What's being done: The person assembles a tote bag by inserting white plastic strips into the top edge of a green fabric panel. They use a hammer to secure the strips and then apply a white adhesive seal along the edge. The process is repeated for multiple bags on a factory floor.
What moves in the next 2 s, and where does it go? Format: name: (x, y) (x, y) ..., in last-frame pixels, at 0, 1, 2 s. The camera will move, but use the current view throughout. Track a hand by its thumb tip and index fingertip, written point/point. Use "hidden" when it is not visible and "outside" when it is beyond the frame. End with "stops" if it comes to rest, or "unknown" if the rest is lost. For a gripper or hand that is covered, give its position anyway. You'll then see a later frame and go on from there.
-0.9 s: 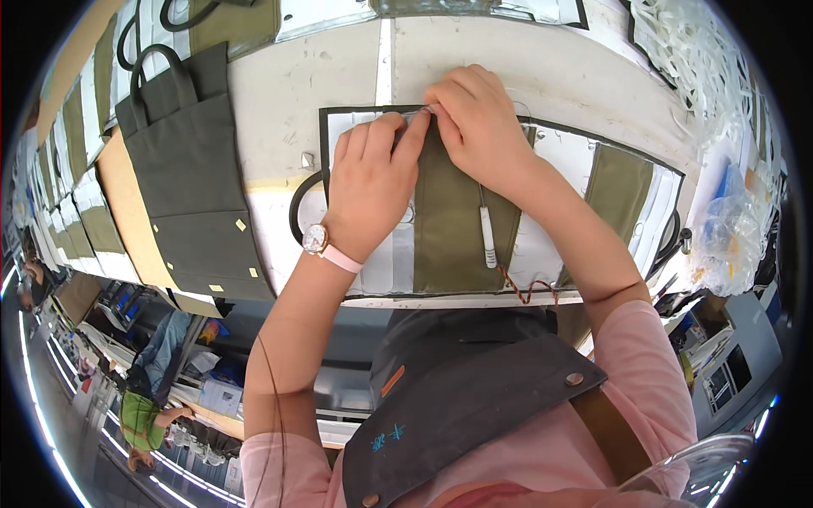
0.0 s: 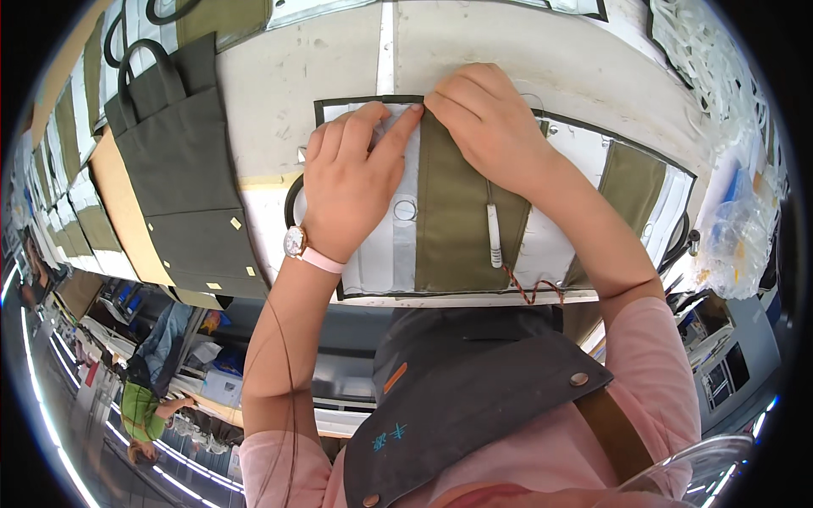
thin white plastic strip: (438, 104) (444, 108) (462, 110)
left hand: (387, 147)/(415, 111) (400, 146)/(419, 109) (407, 147)/(434, 110)
right hand: (443, 124)/(436, 110) (464, 128)/(450, 103) (488, 129)/(481, 102)

